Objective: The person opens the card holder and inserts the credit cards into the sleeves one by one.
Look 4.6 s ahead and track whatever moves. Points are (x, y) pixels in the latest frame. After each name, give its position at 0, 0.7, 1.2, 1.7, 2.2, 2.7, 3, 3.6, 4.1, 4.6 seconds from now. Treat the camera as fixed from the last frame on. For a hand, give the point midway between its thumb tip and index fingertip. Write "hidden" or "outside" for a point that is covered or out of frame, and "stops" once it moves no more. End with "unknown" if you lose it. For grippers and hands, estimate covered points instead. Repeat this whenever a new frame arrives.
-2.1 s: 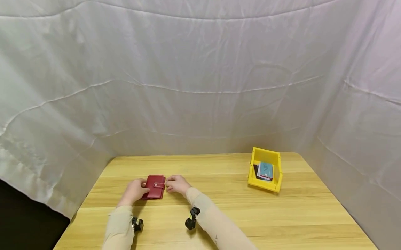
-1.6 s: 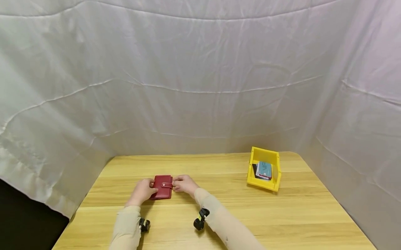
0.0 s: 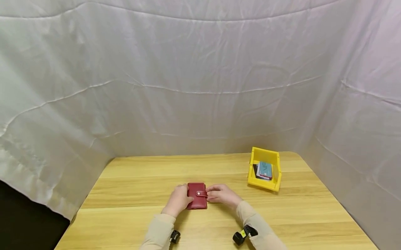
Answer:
right hand: (208, 192) (215, 187) (205, 193) (205, 196) (207, 195) (218, 191) (219, 194) (213, 191) (211, 197) (210, 197)

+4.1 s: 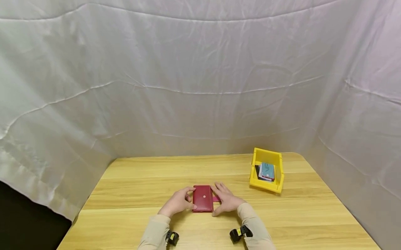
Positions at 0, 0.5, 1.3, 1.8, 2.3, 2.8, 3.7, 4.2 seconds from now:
red leather card holder: (202, 199) (203, 198) (204, 198) (202, 199) (197, 199) (194, 199) stops
left hand: (197, 197) (200, 193) (208, 197) (201, 194) (186, 192) (180, 195) (179, 199) (179, 199)

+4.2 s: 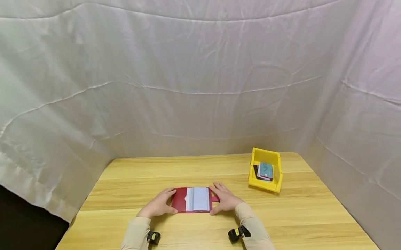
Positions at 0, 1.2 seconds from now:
right hand: (211, 198) (259, 151)

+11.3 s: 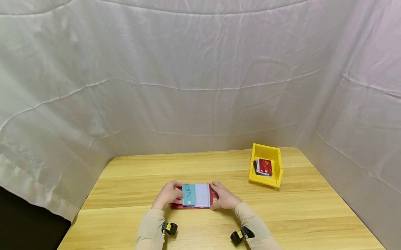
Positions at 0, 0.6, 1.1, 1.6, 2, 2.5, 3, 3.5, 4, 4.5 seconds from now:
light blue VIP card: (189, 194) (194, 195) (197, 195) (200, 195) (200, 194) (201, 195) (200, 191) (200, 191) (192, 193) (183, 195)
left hand: (184, 190) (189, 189) (192, 190) (195, 190) (196, 192) (199, 194) (203, 194) (203, 195) (192, 194) (180, 201)

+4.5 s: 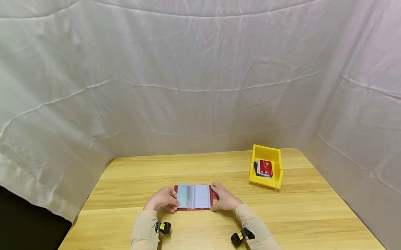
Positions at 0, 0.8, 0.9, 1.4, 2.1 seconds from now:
left hand: (180, 202) (180, 193) (180, 194) (179, 198) unknown

